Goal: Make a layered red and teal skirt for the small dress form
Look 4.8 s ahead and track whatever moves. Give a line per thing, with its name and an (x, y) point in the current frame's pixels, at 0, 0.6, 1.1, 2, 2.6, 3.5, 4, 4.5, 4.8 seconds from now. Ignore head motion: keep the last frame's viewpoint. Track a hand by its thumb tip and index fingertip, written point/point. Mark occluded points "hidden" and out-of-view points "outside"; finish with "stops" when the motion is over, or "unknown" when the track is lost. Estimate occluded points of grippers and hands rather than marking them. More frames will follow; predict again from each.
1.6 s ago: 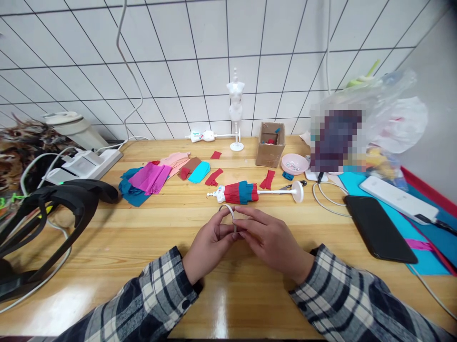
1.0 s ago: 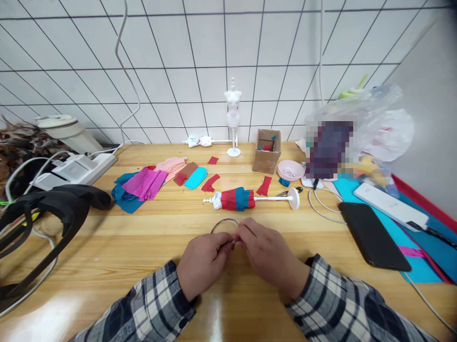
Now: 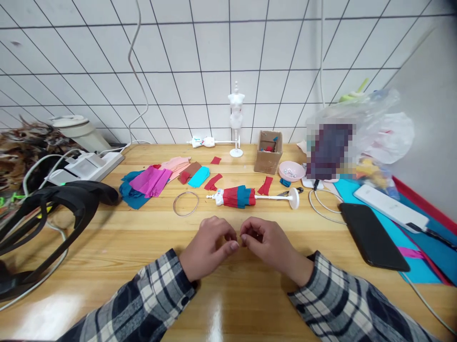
small piece of white tape: hidden (241, 242) (239, 227) (238, 233) stops
left hand: (239, 239)/(234, 240) (240, 243)/(240, 249) (239, 241)/(247, 235) (236, 236)/(240, 239) (233, 235)/(237, 240) (234, 237)/(238, 244) (234, 234)/(236, 242) (231, 234)/(236, 243) (235, 236)/(238, 248)
right hand: (245, 238)/(242, 238) (249, 226)/(245, 221) (246, 232)/(241, 230) (241, 232)/(240, 236) (239, 236)/(235, 237) (240, 238)/(238, 238) (241, 236)/(234, 235) (241, 239)/(231, 237) (240, 238)/(236, 237)

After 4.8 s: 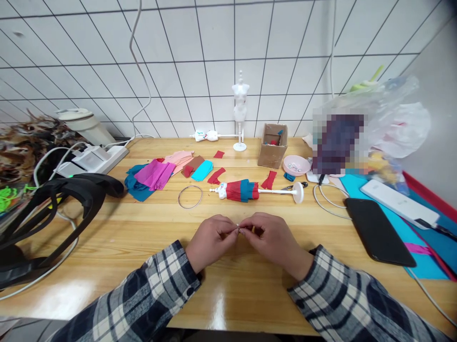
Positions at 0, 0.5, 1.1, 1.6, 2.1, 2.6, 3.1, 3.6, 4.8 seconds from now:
small dress form with red and teal skirt: (245, 191) (245, 191) (245, 191) (245, 191) (245, 191) (245, 191) (245, 191) (247, 192) (241, 211)
left hand: (237, 229)/(240, 240) (238, 237)/(247, 240) (232, 240)/(243, 243) (233, 238)/(244, 242) (231, 227)/(240, 228) (231, 226)/(238, 229) (230, 225)/(238, 213) (226, 198)/(224, 186) (227, 218)/(226, 198)
right hand: (242, 231)/(238, 230) (250, 217)/(257, 220) (279, 135)/(274, 133) (282, 138)/(282, 133) (242, 217)/(238, 215) (236, 222)/(235, 218) (244, 218)/(242, 219) (265, 195)/(270, 167) (262, 197)/(265, 174)

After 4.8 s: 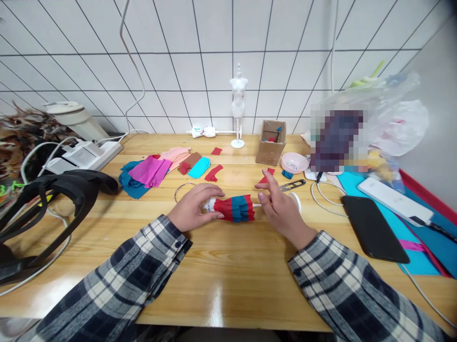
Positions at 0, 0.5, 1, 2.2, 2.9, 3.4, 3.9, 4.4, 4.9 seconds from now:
small dress form with red and teal skirt: (239, 208) (238, 210) (237, 204) (235, 219) (242, 222) stops
left hand: (224, 215)/(224, 195) (225, 215)/(228, 208) (221, 205)/(219, 184) (228, 221)/(227, 207) (235, 233)/(235, 222) (231, 228)/(235, 226) (232, 227)/(235, 225) (235, 227)/(239, 219) (232, 222)/(236, 219)
right hand: (260, 194)/(263, 171) (259, 196)/(262, 173) (260, 212)/(246, 184) (261, 217)/(243, 189) (250, 231)/(240, 217) (252, 225)/(243, 210) (244, 226)/(241, 223) (245, 222)/(243, 224) (246, 223)/(240, 219)

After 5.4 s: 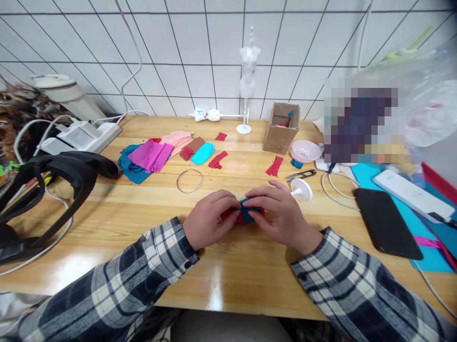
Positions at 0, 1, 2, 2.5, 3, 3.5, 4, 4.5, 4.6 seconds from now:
small dress form with red and teal skirt: (247, 210) (249, 211) (248, 174) (227, 186) (225, 187) (214, 206) (216, 201) (213, 207) (213, 207)
left hand: (236, 211)/(241, 209) (238, 213)/(244, 211) (214, 189)/(203, 160) (200, 191)/(211, 158) (189, 181)/(204, 160) (171, 177)/(198, 153) (175, 180)/(194, 155) (173, 186)/(195, 150) (177, 186)/(193, 150)
right hand: (252, 212)/(245, 207) (249, 212)/(245, 207) (280, 189)/(273, 190) (258, 201)/(253, 207) (257, 206)/(245, 202) (250, 233)/(232, 246) (256, 229)/(237, 245) (244, 234)/(228, 244) (246, 233)/(229, 245)

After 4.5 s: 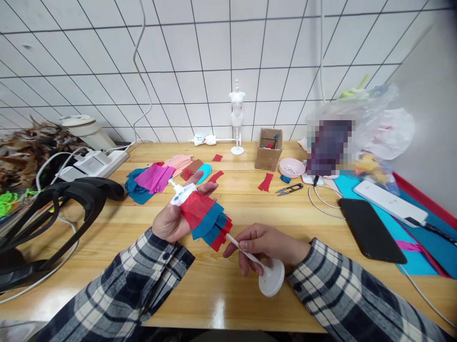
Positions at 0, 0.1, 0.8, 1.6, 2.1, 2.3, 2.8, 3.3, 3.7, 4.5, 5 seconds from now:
small dress form with red and teal skirt: (210, 220) (209, 220) (214, 213) (212, 214) (212, 215) (213, 215) (220, 203) (227, 197) (226, 197) (223, 201) (226, 194)
left hand: (177, 204)/(195, 173) (180, 203)/(193, 173) (185, 203)/(197, 174) (189, 196)/(198, 174) (190, 194)/(199, 177) (191, 191)/(200, 180) (189, 198)/(215, 182) (216, 204)/(207, 198) (209, 201)/(207, 200) (212, 200)/(213, 202) (205, 191)/(216, 196)
right hand: (237, 244)/(224, 257) (239, 243)/(225, 257) (242, 238)/(228, 249) (236, 239)/(227, 249) (236, 237)/(229, 248) (235, 240)/(228, 250) (243, 228)/(233, 240) (242, 226)/(236, 236) (243, 225)/(237, 235) (237, 231)/(233, 241) (238, 225)/(232, 225)

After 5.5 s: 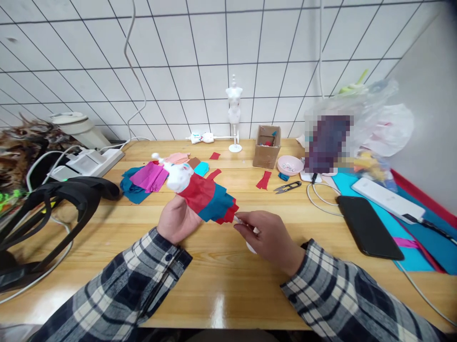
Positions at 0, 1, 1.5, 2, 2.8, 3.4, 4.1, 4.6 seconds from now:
small dress form with red and teal skirt: (214, 201) (211, 211) (212, 206) (202, 225) (209, 233) (211, 236) (214, 236) (214, 235)
black thread snips: (288, 186) (288, 186) (288, 186) (280, 189) (237, 239) stops
left hand: (195, 187)/(210, 184) (186, 211)/(204, 193) (174, 195)/(190, 172) (197, 189)/(213, 190) (209, 197)/(220, 201) (213, 199)/(223, 203) stops
right hand: (238, 225)/(234, 221) (240, 222)/(239, 221) (240, 226)/(238, 226) (284, 189)/(278, 184) (235, 241)/(231, 251) (233, 233)/(239, 252) stops

